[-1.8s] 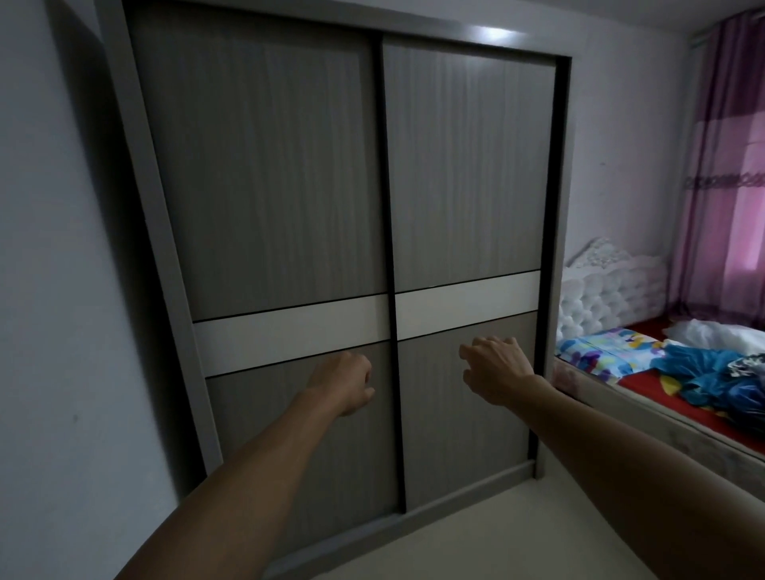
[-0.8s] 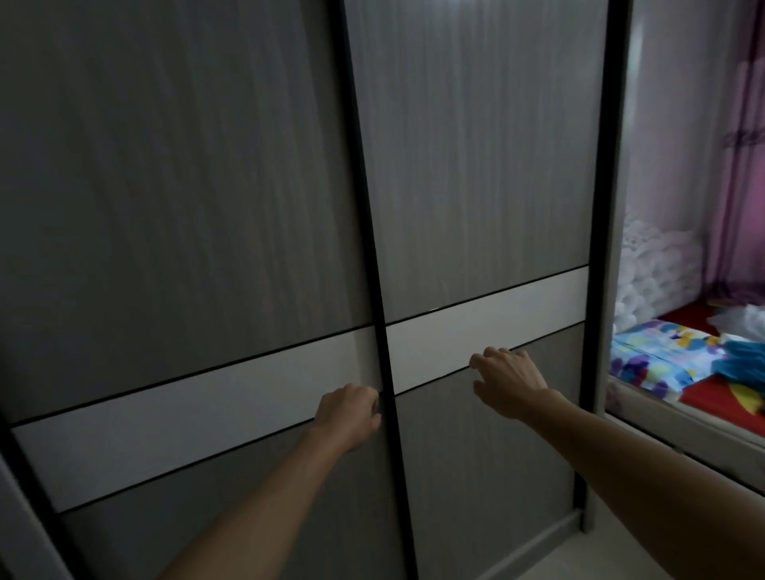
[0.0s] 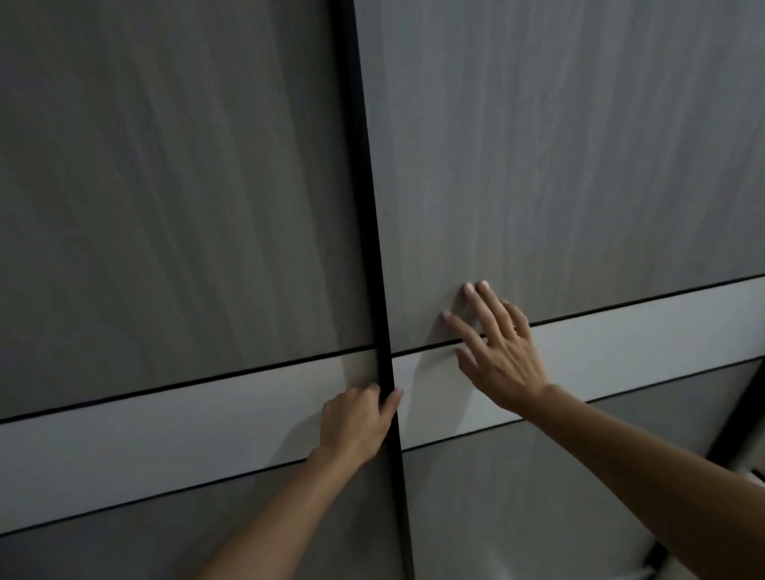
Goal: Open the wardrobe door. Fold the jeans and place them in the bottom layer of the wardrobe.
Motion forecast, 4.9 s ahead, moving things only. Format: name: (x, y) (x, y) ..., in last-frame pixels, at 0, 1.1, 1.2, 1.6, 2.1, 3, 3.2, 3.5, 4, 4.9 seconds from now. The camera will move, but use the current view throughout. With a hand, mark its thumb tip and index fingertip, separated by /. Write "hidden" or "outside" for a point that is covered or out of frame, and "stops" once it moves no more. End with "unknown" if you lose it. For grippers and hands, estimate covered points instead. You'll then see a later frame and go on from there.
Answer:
gray wood-grain sliding wardrobe door: (574, 299) (456, 308) (438, 310) (363, 321) (282, 327) (208, 353) (208, 347) (245, 341) (245, 341) hidden
left hand: (398, 386)/(373, 408) (312, 410)/(284, 434) (285, 416)/(260, 440) (144, 481)/(135, 469) (23, 514)/(28, 494) outside outside outside (302, 575)/(303, 551) outside
right hand: (463, 346)/(452, 305) (368, 371)/(346, 338) (345, 376)/(321, 344) (255, 403)/(212, 370) (174, 401)/(137, 371) outside outside (8, 497)/outside outside outside

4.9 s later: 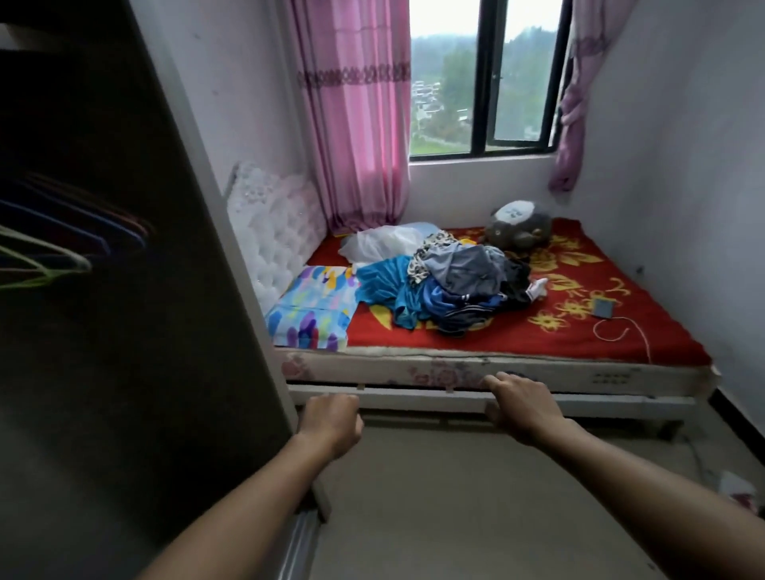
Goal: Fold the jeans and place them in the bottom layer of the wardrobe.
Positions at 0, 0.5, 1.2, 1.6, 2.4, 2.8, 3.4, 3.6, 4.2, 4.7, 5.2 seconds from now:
light blue drawstring jeans: (466, 268) (466, 268) (466, 268) (466, 268) (467, 265) (462, 279) (464, 285) (470, 277) (489, 277) (490, 268) (491, 287)
left hand: (358, 412)/(352, 416) (430, 301)/(425, 304) (430, 261)/(427, 265) (449, 256)/(446, 260) (466, 260)/(462, 260) (442, 277)/(436, 277) (452, 250)/(452, 248) (441, 238)/(441, 231) (505, 242)/(498, 246) (495, 231)/(496, 228) (488, 254)/(487, 252)
right hand: (484, 399)/(481, 385) (517, 301)/(518, 297) (486, 255)/(486, 253) (499, 255)/(501, 255) (489, 260)/(497, 263) (497, 280)/(495, 282) (502, 282)/(502, 282) (534, 278)/(534, 278) (554, 284)/(552, 280) (546, 262)/(547, 263) (552, 294)/(561, 300)

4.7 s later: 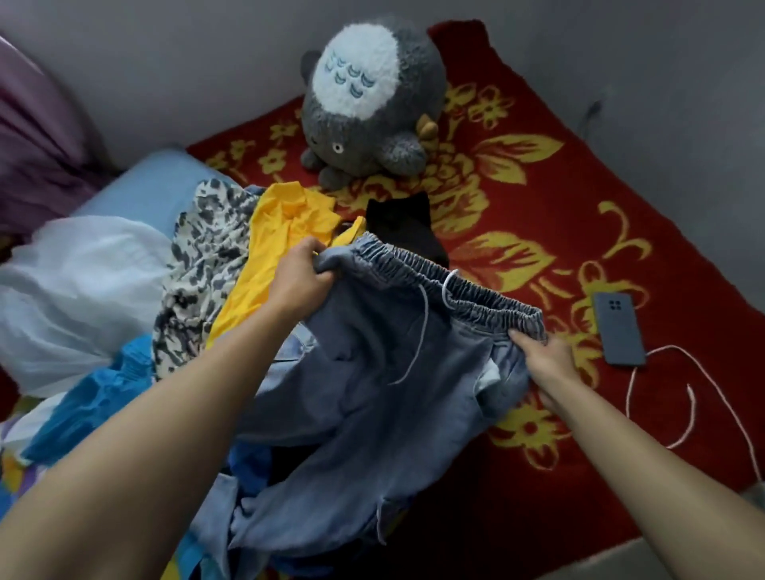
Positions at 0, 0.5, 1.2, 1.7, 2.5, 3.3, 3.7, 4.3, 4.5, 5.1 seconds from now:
light blue drawstring jeans: (365, 395) (382, 413) (357, 425) (343, 437) (316, 427) (269, 437) (297, 430) (279, 446) (240, 461) (266, 468)
left hand: (330, 274)/(327, 263) (339, 362)/(333, 341) (262, 318)/(261, 319) (201, 344)/(194, 352) (145, 484)/(131, 460) (186, 496)/(170, 493) outside outside outside (290, 577)/(285, 542)
right hand: (512, 330)/(512, 330) (536, 394)/(555, 394) (401, 449)/(389, 429) (421, 390)/(420, 380) (201, 417)/(186, 394) (236, 486)/(242, 479) (293, 514)/(309, 512) outside/(290, 556) (261, 532)/(262, 490) (446, 499)/(455, 498)

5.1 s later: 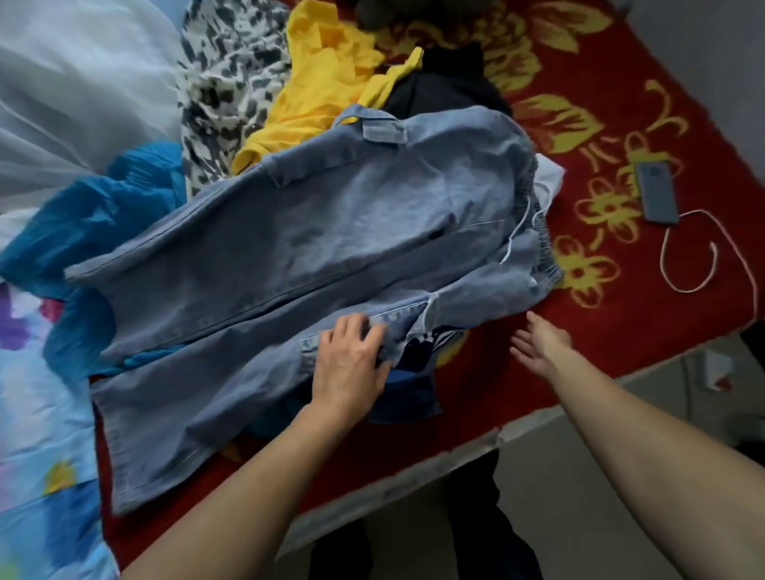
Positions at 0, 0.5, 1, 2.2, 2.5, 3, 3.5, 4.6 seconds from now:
light blue drawstring jeans: (341, 275) (424, 261) (415, 214) (288, 235) (292, 234) (272, 231) (292, 240) (453, 179)
left hand: (384, 366)/(379, 333) (448, 402)/(447, 368) (374, 214)/(371, 212) (236, 328)/(228, 325) (270, 334)/(215, 287) (137, 334)/(141, 324) (138, 306)/(101, 316) (348, 149)/(324, 142)
right hand: (522, 314)/(521, 322) (642, 289)/(627, 292) (585, 127)/(590, 131) (220, 192)/(218, 199) (227, 228)/(195, 206) (195, 210)/(187, 186) (226, 288)/(217, 251) (483, 211)/(488, 191)

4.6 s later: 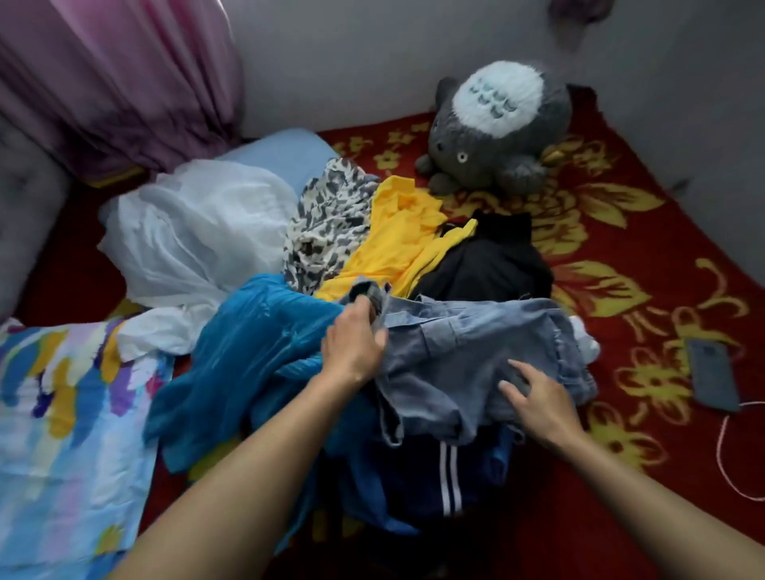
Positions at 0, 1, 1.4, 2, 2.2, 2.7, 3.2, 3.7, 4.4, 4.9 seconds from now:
light blue drawstring jeans: (472, 359) (398, 359) (407, 355) (593, 304) (623, 319) (554, 349) (573, 371) (594, 519) hidden hidden
left hand: (388, 330)/(372, 322) (302, 362)/(284, 354) (324, 343)/(317, 346) (606, 332)/(592, 331) (586, 319)/(581, 323) (515, 327)/(478, 290) (517, 375)/(496, 358) (475, 536)/(478, 533) unknown
right hand: (500, 386)/(509, 365) (408, 359)/(410, 326) (409, 355)/(416, 322) (660, 357)/(654, 366) (640, 341)/(641, 343) (559, 349)/(560, 328) (585, 378)/(585, 364) (572, 474)/(545, 437) unknown

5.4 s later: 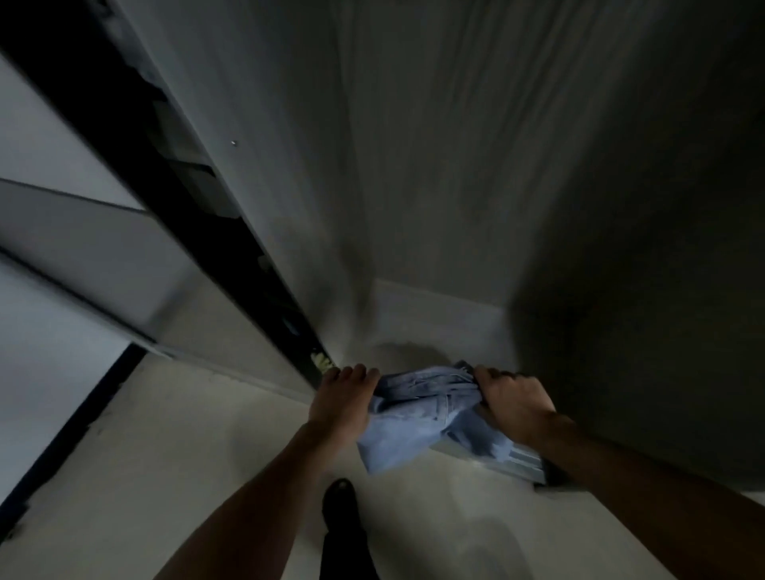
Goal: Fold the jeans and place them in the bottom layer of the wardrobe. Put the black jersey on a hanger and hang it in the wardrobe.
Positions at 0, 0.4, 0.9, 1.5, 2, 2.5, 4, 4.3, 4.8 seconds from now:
light blue drawstring jeans: (424, 413) (397, 374) (413, 354) (408, 323) (405, 312) (399, 309) hidden hidden hidden
left hand: (359, 430)/(365, 395) (370, 356)/(374, 346) (390, 333)/(391, 328) (392, 326)/(393, 313) (390, 323)/(392, 310) (383, 377)/(378, 376) unknown
right hand: (470, 392)/(471, 366) (427, 368)/(437, 360) (435, 339)/(441, 329) (414, 337)/(423, 319) (416, 328)/(425, 311) (435, 386)/(440, 381) unknown

